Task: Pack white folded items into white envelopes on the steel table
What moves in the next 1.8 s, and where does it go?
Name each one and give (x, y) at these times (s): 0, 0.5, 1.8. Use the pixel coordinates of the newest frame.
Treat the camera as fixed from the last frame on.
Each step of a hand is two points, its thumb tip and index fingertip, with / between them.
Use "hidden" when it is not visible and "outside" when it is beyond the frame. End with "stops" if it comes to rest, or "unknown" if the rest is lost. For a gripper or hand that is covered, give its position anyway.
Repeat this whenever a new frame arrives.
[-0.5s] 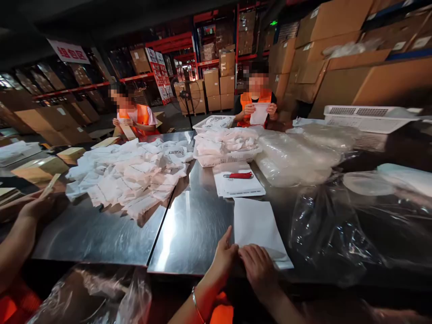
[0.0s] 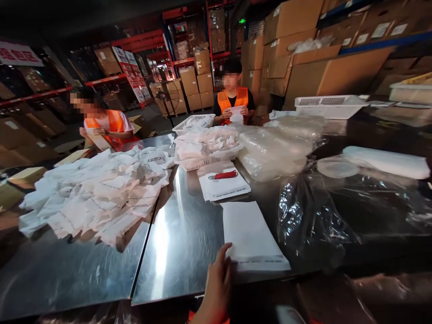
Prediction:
white envelope with printed edge: (251, 235) (246, 244) (244, 242)
left hand: (230, 259)/(229, 246) (222, 246)/(238, 236) (218, 242)/(225, 253)

